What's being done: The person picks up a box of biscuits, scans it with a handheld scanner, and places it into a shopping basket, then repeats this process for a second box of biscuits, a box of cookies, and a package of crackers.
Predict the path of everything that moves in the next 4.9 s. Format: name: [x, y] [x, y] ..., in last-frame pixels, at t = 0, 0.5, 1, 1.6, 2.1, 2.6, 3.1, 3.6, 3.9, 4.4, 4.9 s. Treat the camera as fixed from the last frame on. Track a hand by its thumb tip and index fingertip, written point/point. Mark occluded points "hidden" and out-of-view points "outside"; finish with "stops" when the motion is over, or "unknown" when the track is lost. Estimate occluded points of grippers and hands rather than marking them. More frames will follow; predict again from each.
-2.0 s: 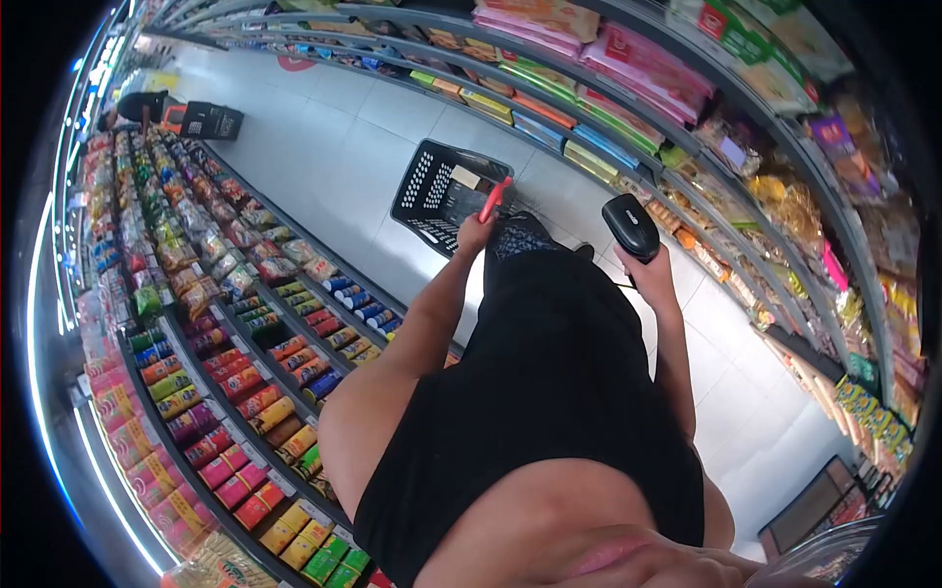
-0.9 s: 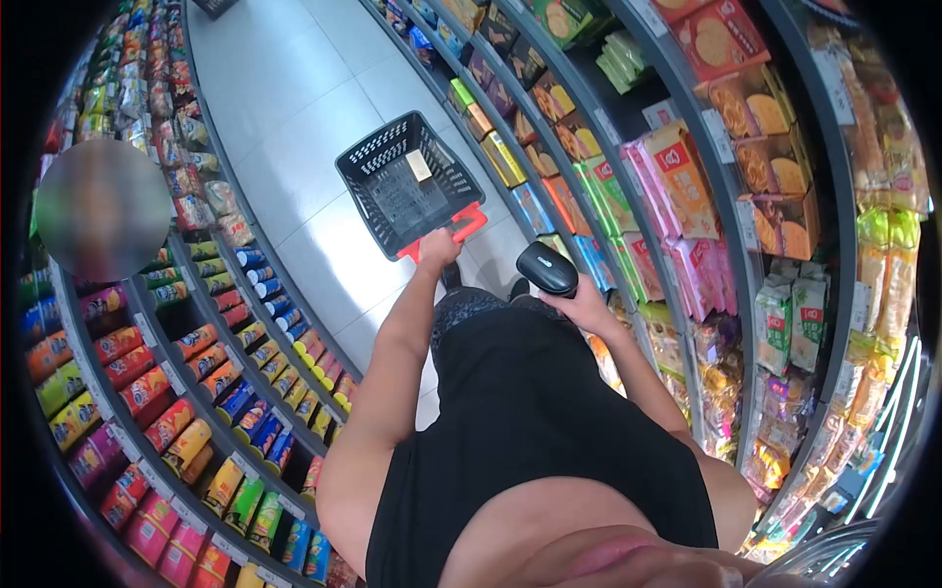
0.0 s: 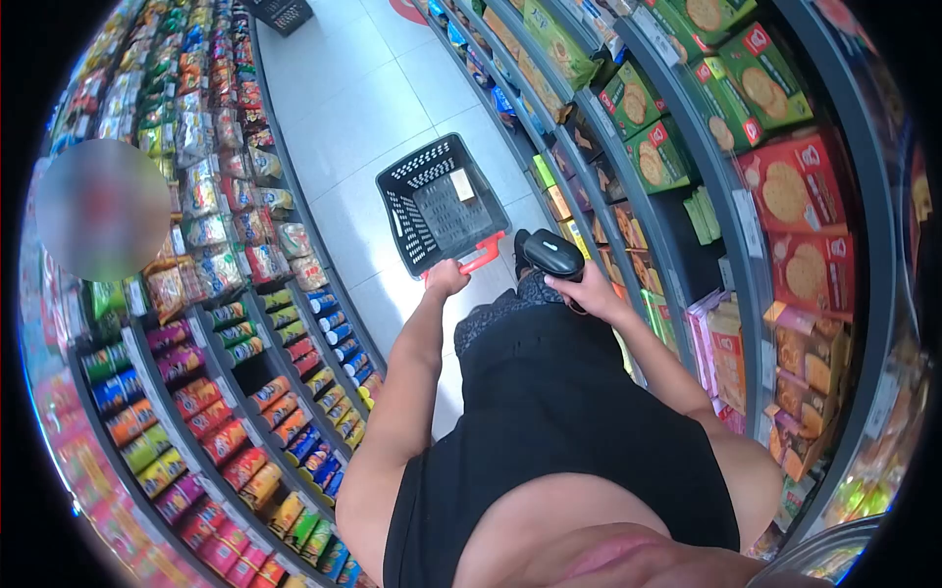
black shopping basket with red handle: [442, 203] [413, 136] [406, 110] [416, 119] [441, 160] [450, 142] stops
black handheld barcode scanner: [552, 254] [530, 151] [538, 162] [588, 243] [637, 289] [646, 306] [641, 311] [634, 302] [632, 306] [632, 302] [634, 293]
green biscuit box: [658, 156] [658, 156] [658, 156] [658, 156] [658, 156] [658, 156] [658, 156] [658, 165] [659, 169] [645, 175] [553, 228]
left hand: [465, 277]/[461, 275] [433, 211]/[432, 212] [417, 172]/[413, 172] [437, 171]/[425, 169] [445, 206]/[440, 201] [628, 164]/[654, 148] [650, 164]/[683, 149] [653, 161]/[682, 150] [654, 165]/[681, 154] [623, 183]/[657, 172] [578, 178]/[576, 172]
right hand: [547, 285]/[554, 284] [519, 166]/[526, 176] [509, 168]/[513, 178] [560, 241]/[563, 248] [615, 294]/[613, 298] [625, 307]/[622, 307] [620, 306]/[616, 309] [610, 300]/[608, 303] [608, 305]/[606, 307] [609, 301]/[606, 305] [612, 291]/[609, 295]

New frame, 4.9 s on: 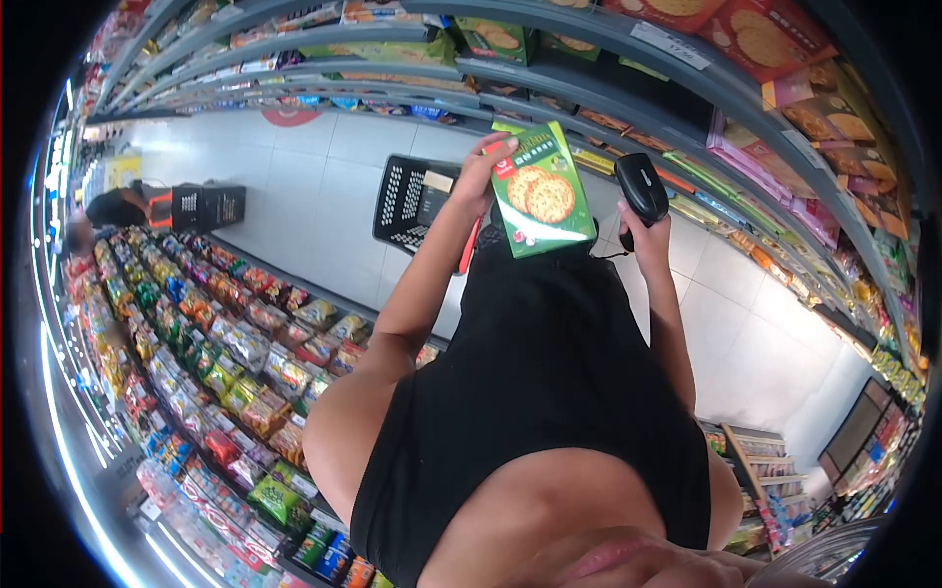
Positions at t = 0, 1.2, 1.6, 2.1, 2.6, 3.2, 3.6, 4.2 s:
black handheld barcode scanner: [640, 188] [578, 229] [578, 224] [580, 232] [575, 213] [602, 204] [578, 223] [561, 219]
green biscuit box: [540, 188] [504, 168] [503, 165] [503, 160] [474, 155] [489, 146] [481, 162] [469, 164]
left hand: [513, 143]/[510, 136] [458, 134]/[509, 133] [453, 131]/[504, 129] [451, 129]/[503, 126] [389, 164]/[423, 125] [382, 167]/[434, 118] [403, 167]/[436, 133] [394, 165]/[430, 135]
right hand: [621, 203]/[623, 206] [573, 265]/[578, 233] [571, 260]/[580, 228] [575, 267]/[580, 238] [566, 251]/[567, 229] [584, 240]/[575, 199] [566, 259]/[556, 224] [552, 253]/[547, 224]

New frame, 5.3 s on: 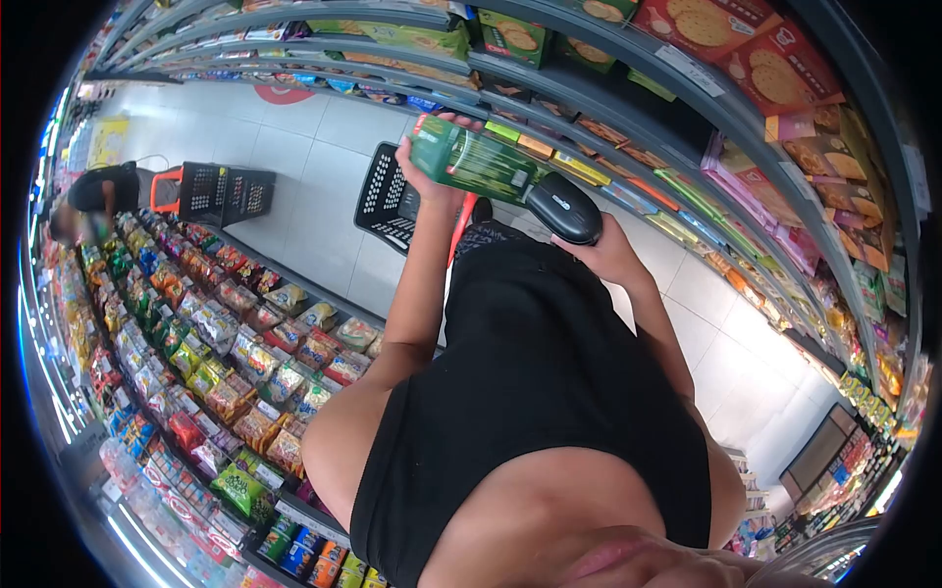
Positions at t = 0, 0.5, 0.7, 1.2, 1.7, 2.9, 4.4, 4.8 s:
black handheld barcode scanner: [564, 207] [585, 208] [585, 211] [595, 192] [558, 223] [538, 238] [519, 224] [529, 233]
green biscuit box: [471, 160] [458, 172] [467, 208] [488, 143] [490, 181] [429, 165] [405, 219] [419, 208]
left hand: [403, 137]/[451, 117] [451, 136]/[490, 135] [478, 128]/[519, 169] [465, 151]/[497, 132] [433, 149]/[487, 146] [411, 204]/[451, 176] [415, 230]/[390, 235] [429, 216]/[405, 219]
right hand: [556, 242]/[561, 223] [573, 240]/[571, 219] [574, 246]/[572, 225] [582, 222]/[576, 207] [558, 256]/[566, 226] [545, 271]/[540, 247] [527, 251]/[526, 233] [529, 252]/[539, 245]

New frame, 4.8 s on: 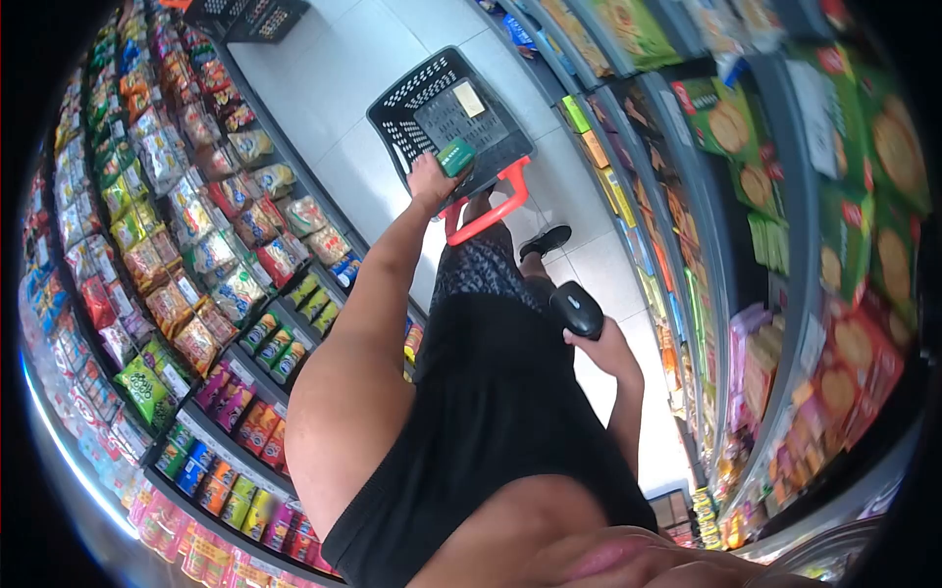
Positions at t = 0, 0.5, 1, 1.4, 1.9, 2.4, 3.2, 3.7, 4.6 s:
black shopping basket with red handle: [446, 129] [446, 129] [446, 129] [446, 129] [468, 154] [475, 181] [497, 207] [515, 237] [538, 312]
black handheld barcode scanner: [575, 310] [564, 270] [556, 261] [568, 270] [631, 335] [675, 382] [685, 411] [698, 415] [698, 442]
green biscuit box: [455, 156] [477, 138] [483, 131] [483, 134] [483, 134] hidden hidden hidden hidden
left hand: [462, 176]/[433, 161] [469, 150]/[462, 135] [488, 145]/[475, 128] [487, 172]/[482, 173] [490, 193]/[491, 205] [505, 197]/[495, 207] [522, 221]/[502, 213] [548, 231]/[530, 205] [796, 466]/[829, 460]
right hand: [566, 335]/[575, 325] [552, 283]/[555, 289] [543, 273]/[546, 280] [556, 285]/[560, 292] [615, 357]/[619, 348] [652, 404]/[666, 378] [666, 427]/[679, 407] [677, 430]/[690, 411] [681, 446]/[685, 439]

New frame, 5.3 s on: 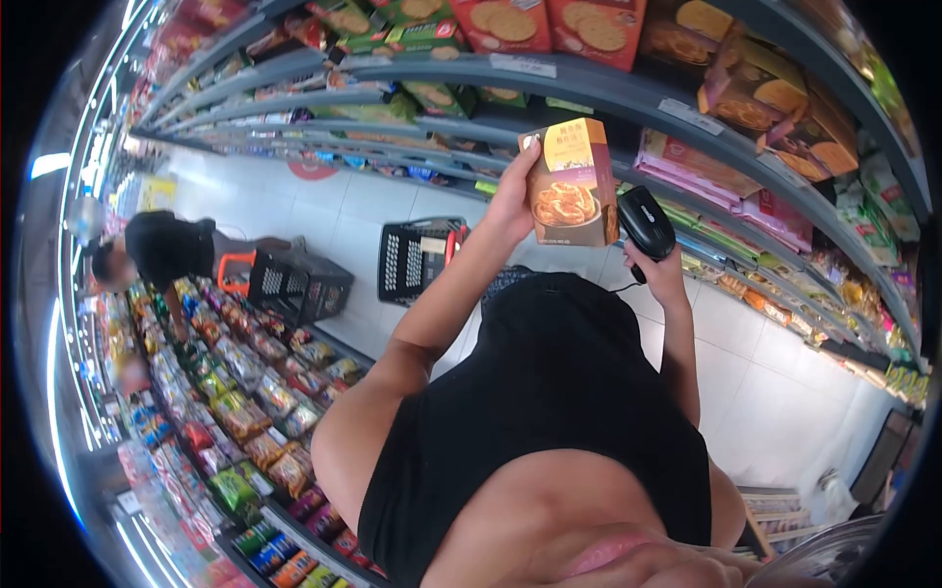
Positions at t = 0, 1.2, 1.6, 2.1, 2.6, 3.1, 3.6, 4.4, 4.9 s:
black handheld barcode scanner: [645, 222] [578, 270] [580, 275] [573, 285] [571, 293] [535, 293] [501, 290] [565, 292] [589, 264]
yellow, purple and brown biscuit box: [571, 182] [512, 215] [512, 219] [509, 229] [509, 235] [470, 223] [461, 211] [538, 202] [534, 184]
left hand: [536, 143]/[554, 138] [522, 188]/[553, 195] [521, 190]/[555, 197] [529, 199]/[556, 208] [520, 208]/[553, 219] [492, 202]/[506, 202] [480, 189]/[491, 189] [564, 178]/[593, 212] [557, 156]/[592, 172]
right hand: [625, 248]/[629, 238] [575, 303]/[587, 265] [577, 305]/[590, 270] [571, 319]/[579, 278] [566, 325]/[579, 289] [527, 323]/[539, 298] [489, 315]/[501, 300] [539, 320]/[569, 296] [582, 293]/[588, 277]

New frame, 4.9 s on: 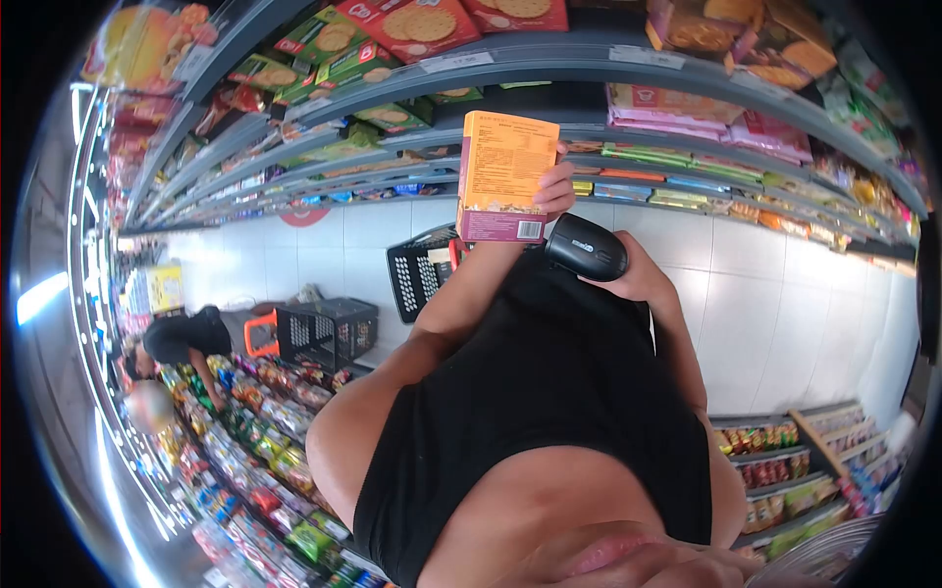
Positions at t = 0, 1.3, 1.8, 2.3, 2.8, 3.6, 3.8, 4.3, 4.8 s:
black handheld barcode scanner: [584, 247] [523, 195] [478, 220] [440, 246] [449, 241] [433, 254] [448, 247] [469, 244] [487, 251]
yellow, purple and brown biscuit box: [508, 176] [474, 184] [421, 228] [373, 244] [378, 219] [394, 215] [394, 242] [439, 294] [446, 274]
left hand: [519, 143]/[559, 149] [460, 204]/[461, 192] [390, 218]/[413, 196] [363, 224]/[382, 199] [373, 198]/[392, 175] [374, 238]/[395, 224] [392, 249]/[398, 251] [443, 299]/[437, 303] [453, 283]/[438, 283]
right hand: [584, 279]/[586, 260] [525, 221]/[526, 210] [477, 250]/[486, 226] [443, 274]/[451, 249] [445, 269]/[463, 243] [431, 281]/[438, 261] [446, 274]/[455, 255] [464, 272]/[474, 255] [480, 270]/[492, 262]

